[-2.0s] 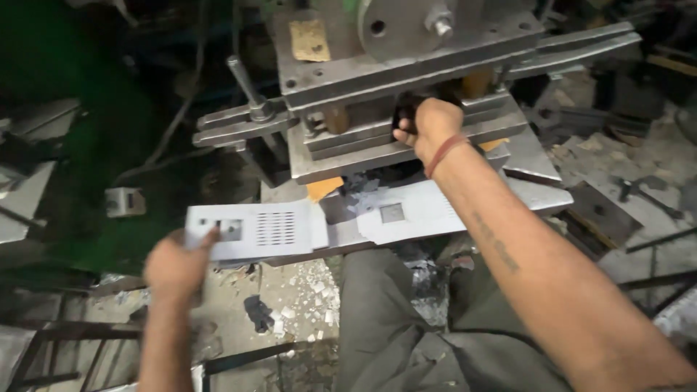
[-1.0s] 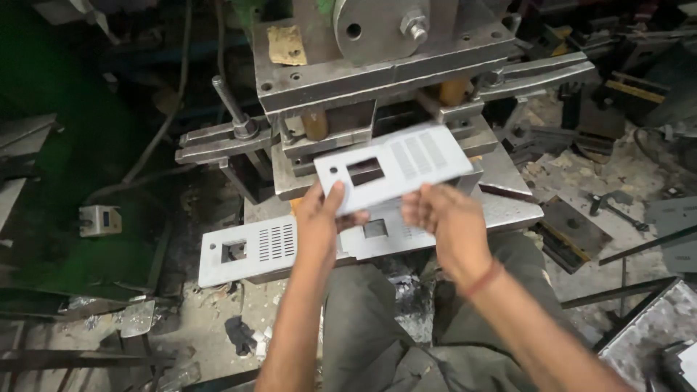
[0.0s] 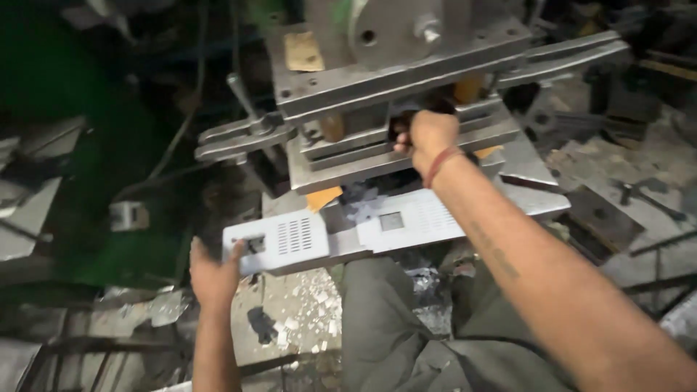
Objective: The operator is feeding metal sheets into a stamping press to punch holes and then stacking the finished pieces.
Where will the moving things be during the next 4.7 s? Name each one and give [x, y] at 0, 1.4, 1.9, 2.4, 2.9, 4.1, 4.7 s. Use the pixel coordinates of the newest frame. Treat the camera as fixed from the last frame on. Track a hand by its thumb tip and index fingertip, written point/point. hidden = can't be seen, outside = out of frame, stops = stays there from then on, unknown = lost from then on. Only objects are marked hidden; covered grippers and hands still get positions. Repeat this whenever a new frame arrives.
slotted metal sheet: [277, 241] [270, 252] [255, 250] [356, 216] [412, 113] hidden [418, 221]
slotted metal sheet: hidden hidden hidden [260, 262] [260, 262] [239, 270] [313, 250]
left hand: [241, 244]/[213, 238] [209, 269]/[201, 276] [218, 255]/[198, 281] [292, 236]/[275, 234] [367, 177]/[371, 170] [194, 312]/[196, 311] [255, 297]/[250, 276]
right hand: [422, 123]/[408, 122] [417, 275]/[412, 284] [422, 282]/[416, 290] [394, 264]/[383, 252] [434, 130]/[421, 128] [426, 119]/[410, 112] [440, 234]/[437, 250]

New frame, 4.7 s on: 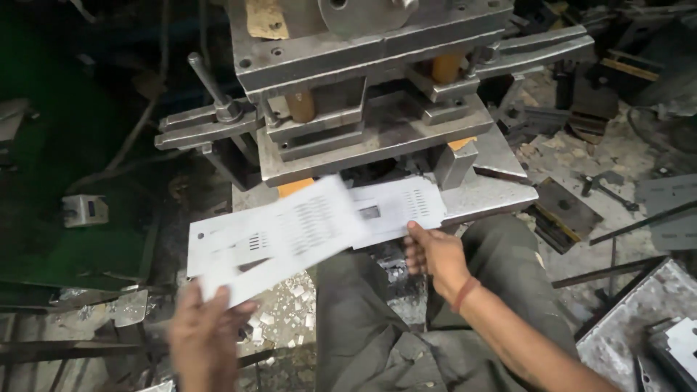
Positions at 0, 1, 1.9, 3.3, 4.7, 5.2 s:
slotted metal sheet: [281, 242] [400, 88] hidden [388, 211] stops
slotted metal sheet: [223, 237] [223, 237] [223, 237] [332, 208] [371, 93] [398, 83]
slotted metal sheet: hidden hidden hidden [214, 258] [237, 240] [204, 260]
left hand: [220, 293]/[215, 270] [350, 156]/[360, 153] [233, 255]/[238, 253] [284, 235]/[278, 221] [185, 260]/[180, 265] [143, 286]/[152, 286]
right hand: [414, 224]/[411, 240] [390, 118]/[384, 120] [392, 113]/[379, 107] [385, 246]/[371, 231] [391, 111]/[377, 104] [402, 102]/[390, 102]

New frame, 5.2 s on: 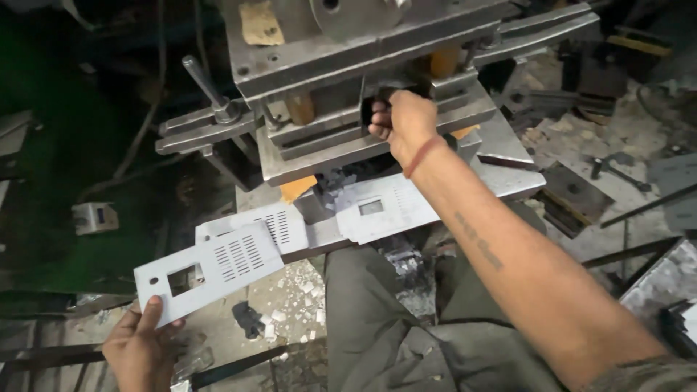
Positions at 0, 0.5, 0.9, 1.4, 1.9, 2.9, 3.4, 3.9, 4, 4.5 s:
slotted metal sheet: [387, 87] [389, 214] [367, 227] [367, 227] [367, 227] [367, 227] [367, 227] [367, 227] hidden hidden
slotted metal sheet: [209, 272] [240, 256] [240, 261] [219, 315] [371, 169] hidden hidden [375, 168] [384, 198] [385, 216]
slotted metal sheet: [259, 222] [259, 222] [259, 222] [259, 222] [259, 222] [259, 222] [208, 291] [198, 299] [224, 281] [392, 153]
left hand: [151, 303]/[160, 303] [196, 295]/[165, 279] [188, 307]/[208, 307] [183, 382]/[198, 374] [329, 227]/[337, 226] [211, 281]/[206, 274] [172, 332]/[177, 334] [161, 362]/[154, 345] [179, 343]/[171, 325] [339, 187]/[336, 175]
right hand: [394, 101]/[381, 102] [422, 227]/[417, 238] [407, 269]/[405, 279] [389, 287]/[384, 292] [412, 194]/[402, 198] [386, 114]/[373, 111] [384, 110]/[371, 104] [407, 183]/[406, 196] [412, 212]/[416, 225] [416, 178]/[408, 183]

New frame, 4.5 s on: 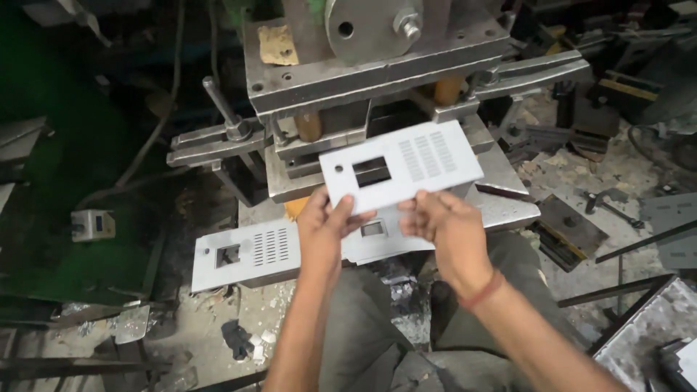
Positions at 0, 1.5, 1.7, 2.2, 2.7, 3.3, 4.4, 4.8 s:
slotted metal sheet: [400, 167] [403, 134] [398, 149] [387, 134] [392, 108] hidden [379, 233] [379, 233]
slotted metal sheet: [248, 253] [248, 253] [248, 253] [248, 253] [248, 253] [248, 253] [217, 276] [381, 183]
left hand: [345, 197]/[343, 185] [328, 279]/[334, 270] [325, 287]/[332, 277] [320, 295]/[324, 285] [316, 298]/[322, 289] [295, 290]/[299, 283] [156, 320]/[166, 310] [327, 210]/[331, 202]
right hand: [421, 194]/[413, 198] [404, 159]/[394, 155] [423, 176]/[411, 174] [409, 151]/[398, 149] [398, 125]/[389, 117] [400, 130]/[388, 124] [424, 246]/[417, 256] [411, 215]/[403, 218]

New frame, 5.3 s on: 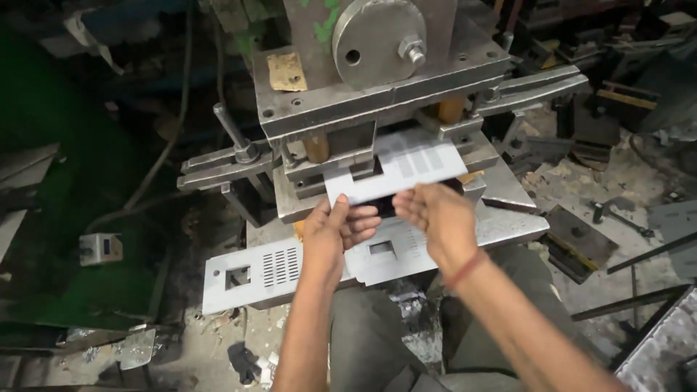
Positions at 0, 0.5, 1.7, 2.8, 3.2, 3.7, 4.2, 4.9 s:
slotted metal sheet: [392, 167] [389, 127] [400, 230] [393, 243] [393, 243] [393, 243] hidden hidden
slotted metal sheet: [257, 273] [257, 273] [206, 292] [387, 128] [391, 160] [395, 200] [399, 239] [393, 244]
slotted metal sheet: hidden hidden [255, 269] [255, 269] [255, 269] [243, 272] [221, 287] [391, 154]
left hand: [342, 198]/[350, 202] [343, 284]/[351, 271] [145, 342]/[150, 332] [331, 244]/[338, 232] [241, 282]/[243, 272] [204, 281]/[181, 286] [160, 313]/[158, 305] [331, 187]/[342, 187]
right hand: [420, 188]/[416, 187] [400, 149]/[386, 146] [430, 252]/[424, 255] [401, 143]/[391, 142] [396, 149]/[381, 144] [402, 143]/[387, 139] [428, 257]/[424, 269] [409, 163]/[401, 164]

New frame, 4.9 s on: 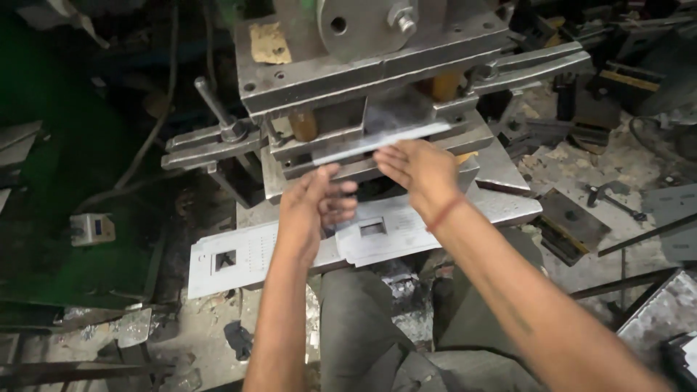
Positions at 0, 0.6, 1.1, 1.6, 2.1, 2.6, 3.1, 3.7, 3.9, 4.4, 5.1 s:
slotted metal sheet: [381, 136] [374, 112] [381, 164] [389, 220] [383, 229] [383, 229] [383, 229] [383, 229] [383, 229] [383, 229] hidden
slotted metal sheet: [240, 259] [240, 259] [245, 260] [229, 263] [228, 267] [321, 234] [387, 128] [373, 115] [370, 113] [389, 157] [415, 218]
slotted metal sheet: hidden hidden hidden hidden hidden [221, 272] [221, 272] [221, 272] [221, 272] [214, 276] [319, 237]
left hand: [320, 171]/[332, 171] [269, 279]/[277, 267] [194, 278]/[185, 274] [191, 276]/[172, 282] [181, 276]/[157, 292] [263, 259]/[253, 249] [331, 188]/[343, 189] [324, 270]/[332, 261] [240, 270]/[242, 262] [150, 313]/[150, 319] [264, 285]/[253, 270]
right hand: [401, 146]/[393, 147] [389, 130]/[377, 127] [392, 123]/[375, 128] [419, 239]/[413, 246] [404, 277]/[403, 294] [366, 270]/[351, 263] [394, 141]/[386, 142] [380, 129]/[367, 129] [376, 129]/[363, 130] [383, 128]/[369, 122] [394, 265]/[395, 266]

